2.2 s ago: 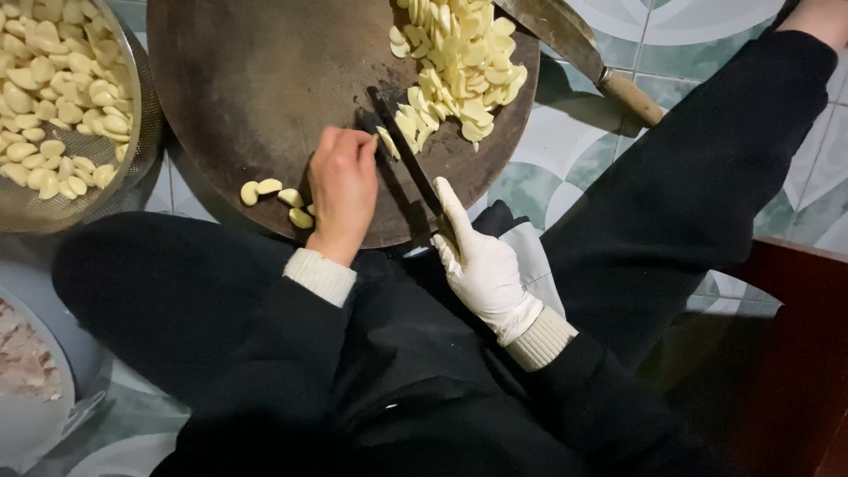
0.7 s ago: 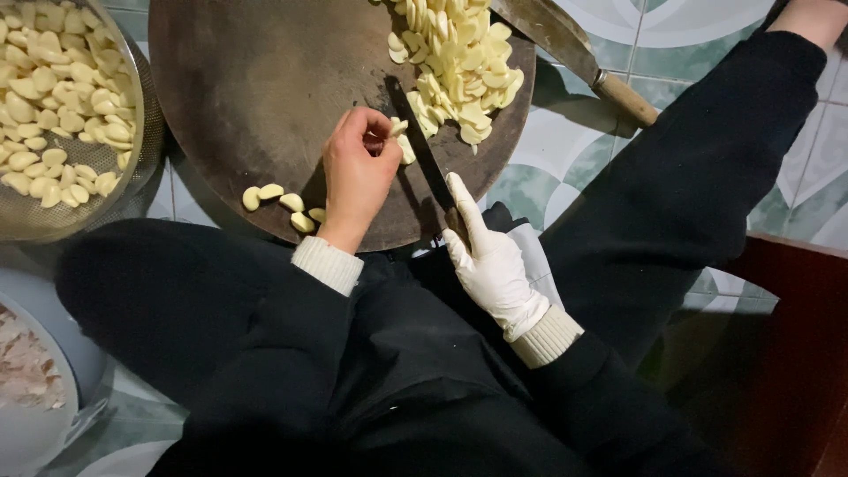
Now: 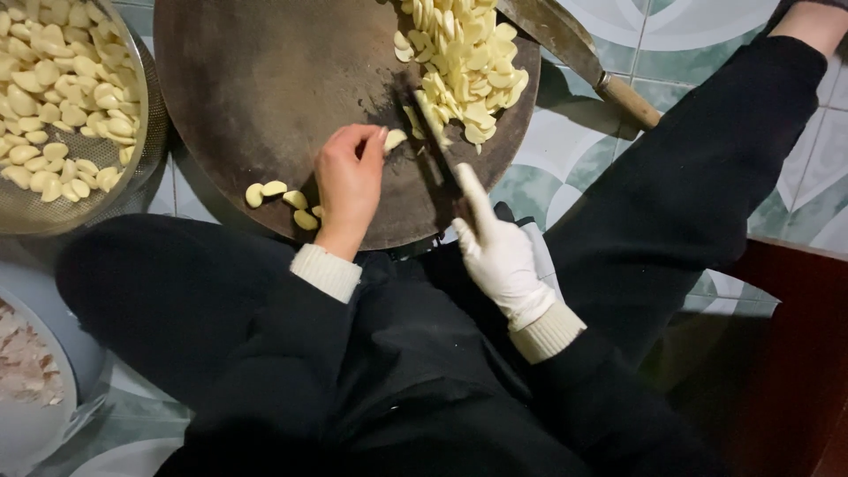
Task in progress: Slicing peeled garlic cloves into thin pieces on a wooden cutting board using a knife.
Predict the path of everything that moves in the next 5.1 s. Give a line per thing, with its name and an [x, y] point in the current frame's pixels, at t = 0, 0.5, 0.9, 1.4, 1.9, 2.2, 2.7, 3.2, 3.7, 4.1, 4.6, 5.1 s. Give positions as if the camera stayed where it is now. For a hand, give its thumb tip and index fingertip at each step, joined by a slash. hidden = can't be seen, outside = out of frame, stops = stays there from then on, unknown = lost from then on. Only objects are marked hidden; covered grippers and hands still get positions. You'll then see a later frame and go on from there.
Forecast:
dark-bladed kitchen knife: [443, 152] [466, 144] [414, 169] [412, 174] [407, 170] [394, 159] [406, 171] [407, 177] [392, 168] [406, 158] [396, 169] [397, 186]
peeled garlic clove: [318, 211] [318, 211] [354, 150] [382, 142] [383, 142] [379, 143] [382, 142] [377, 144] [374, 145] [372, 142] [373, 146] [372, 138]
left hand: [381, 133]/[383, 139] [310, 206]/[315, 190] [362, 153]/[351, 151] [377, 146]/[379, 134] [374, 144]/[380, 134] [371, 141]/[379, 131] [369, 144]/[375, 134] [369, 145]/[371, 135] [362, 144]/[365, 135] [358, 143]/[365, 134] [361, 144]/[365, 137] [314, 139]/[316, 125]
right hand: [460, 226]/[462, 168] [487, 214]/[487, 157] [448, 243]/[448, 182] [440, 247]/[440, 190] [440, 249]/[433, 191] [430, 233]/[421, 177] [442, 248]/[435, 189] [443, 255]/[434, 196] [431, 241]/[420, 186] [438, 237]/[436, 174] [432, 244]/[422, 185] [439, 250]/[430, 195]

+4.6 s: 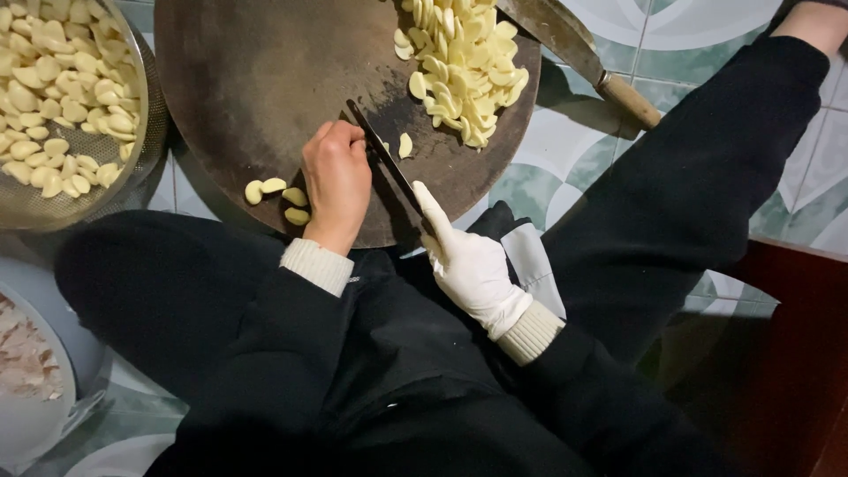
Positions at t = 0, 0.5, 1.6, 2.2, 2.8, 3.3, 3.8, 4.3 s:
dark-bladed kitchen knife: [392, 168] [393, 185] [420, 169] [418, 170] [417, 172] [417, 170] [404, 158] [409, 165]
peeled garlic clove: [273, 186] hidden [380, 126] [382, 142] [378, 130] [382, 131] stops
left hand: [357, 144]/[362, 137] [310, 138]/[313, 125] [376, 139]/[374, 129] [377, 142]/[374, 141] [376, 131]/[373, 122] stops
right hand: [429, 243]/[418, 184] [435, 250]/[426, 195] [449, 239]/[446, 185] [453, 239]/[449, 183] [451, 247]/[444, 188] [457, 250]/[448, 190] [440, 231]/[432, 176] [446, 243]/[436, 186]

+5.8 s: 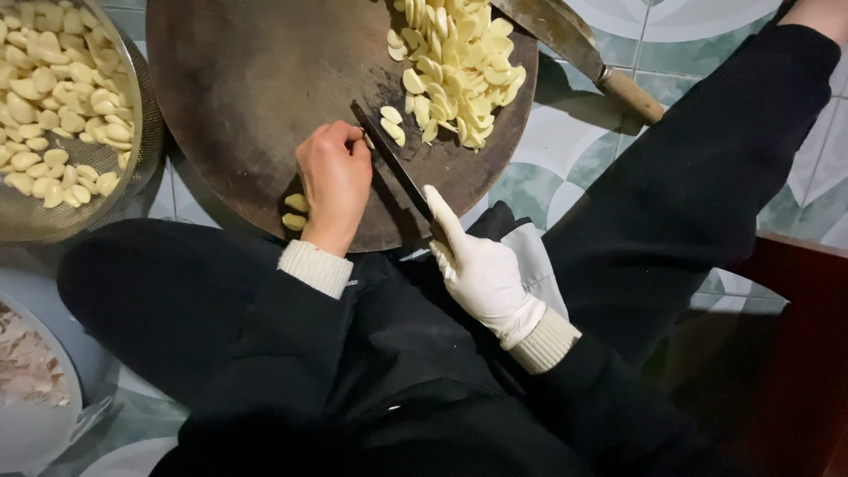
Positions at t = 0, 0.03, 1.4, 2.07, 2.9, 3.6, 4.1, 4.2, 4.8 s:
dark-bladed kitchen knife: [398, 170] [399, 172] [411, 180] [412, 175] [411, 175] [412, 180] [402, 164] [414, 164] [400, 164]
peeled garlic clove: hidden hidden [363, 136] [378, 138] [380, 142] stops
left hand: [355, 140]/[358, 132] [355, 140]/[358, 132] [368, 144]/[354, 131] [365, 139]/[370, 130] [375, 147]/[374, 130] [377, 145]/[376, 133] stops

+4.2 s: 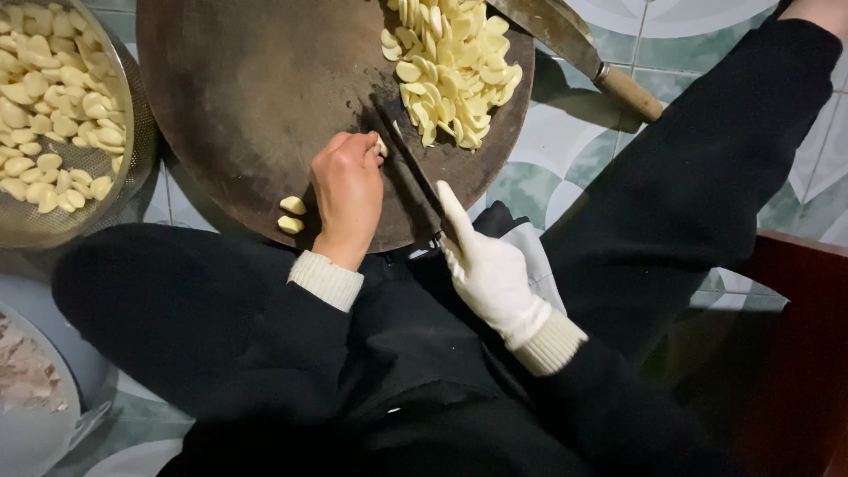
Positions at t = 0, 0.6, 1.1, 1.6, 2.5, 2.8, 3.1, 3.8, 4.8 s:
dark-bladed kitchen knife: [413, 167] [399, 167] [404, 175] [390, 161] [396, 169] [381, 162] [410, 151] [427, 158] [413, 175]
peeled garlic clove: [293, 204] [293, 204] [293, 204] [293, 204] [293, 204] [293, 204] [293, 204] [333, 168] [381, 136]
left hand: [373, 145]/[375, 132] [372, 146]/[378, 137] [372, 147]/[374, 137] [366, 146]/[367, 135] [362, 147]/[364, 137] [361, 151]/[361, 142] [365, 152]/[362, 144] [341, 173]/[332, 155] [372, 144]/[374, 130]
right hand: [450, 246]/[446, 184] [436, 244]/[431, 185] [443, 254]/[434, 194] [431, 235]/[422, 177] [433, 248]/[426, 188] [425, 236]/[417, 179] [439, 234]/[438, 172] [460, 240]/[460, 179] [450, 250]/[440, 189]

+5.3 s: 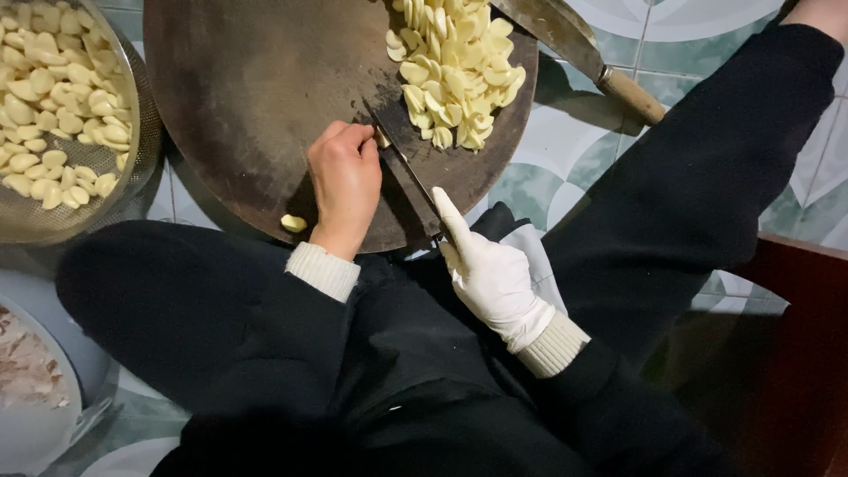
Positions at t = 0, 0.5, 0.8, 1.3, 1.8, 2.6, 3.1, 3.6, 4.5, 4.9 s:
dark-bladed kitchen knife: [408, 170] [406, 164] [402, 164] [395, 181] [395, 177] [398, 180] [394, 166] [389, 175] [366, 152] [385, 199]
peeled garlic clove: [382, 138] [380, 137] [379, 141] [373, 157] [374, 157] [372, 156] [369, 163] [374, 166] [372, 174] [363, 167]
left hand: [370, 139]/[373, 127] [368, 139]/[370, 128] [374, 140]/[375, 132] [368, 159]/[369, 148] [361, 160]/[366, 150] [362, 159]/[367, 154] [362, 162]/[368, 154] [361, 162]/[363, 154] [365, 172]/[368, 165] [305, 251]/[305, 220]
right hand: [447, 252]/[438, 190] [449, 247]/[442, 184] [442, 243]/[433, 183] [434, 254]/[422, 199] [437, 254]/[428, 198] [441, 257]/[431, 197] [435, 245]/[429, 184] [433, 251]/[425, 193] [409, 238]/[401, 174] [439, 265]/[426, 210]

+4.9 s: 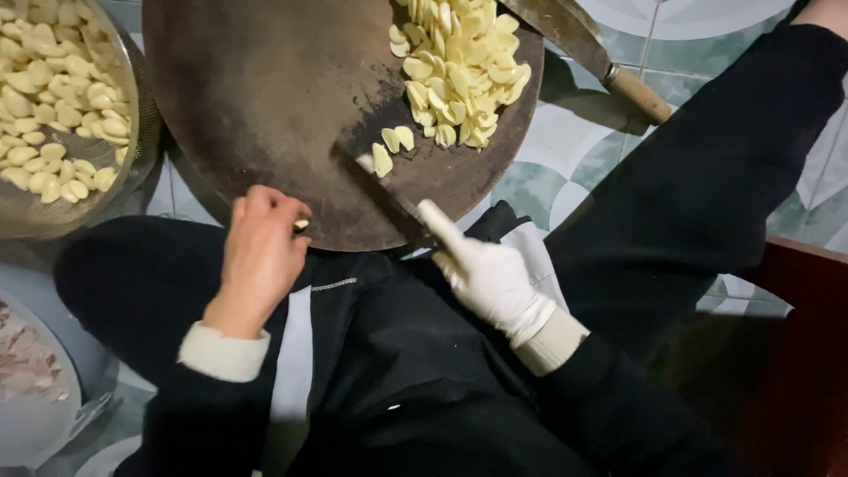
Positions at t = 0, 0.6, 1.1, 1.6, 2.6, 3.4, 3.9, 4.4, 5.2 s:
dark-bladed kitchen knife: [387, 196] [417, 169] [408, 167] [403, 167] [403, 180] [393, 168] [403, 175] stops
peeled garlic clove: [301, 223] [383, 141] [373, 144] [382, 151] stops
left hand: [306, 247]/[306, 216] [381, 150]/[376, 136] [380, 153]/[372, 141] [373, 158]/[373, 141] [376, 159]/[378, 143] stops
right hand: [441, 263]/[428, 207] [448, 248]/[447, 188] [447, 250]/[444, 190] [446, 252]/[439, 192] [441, 248]/[421, 196] [439, 237]/[416, 187] [439, 250]/[424, 194] stops

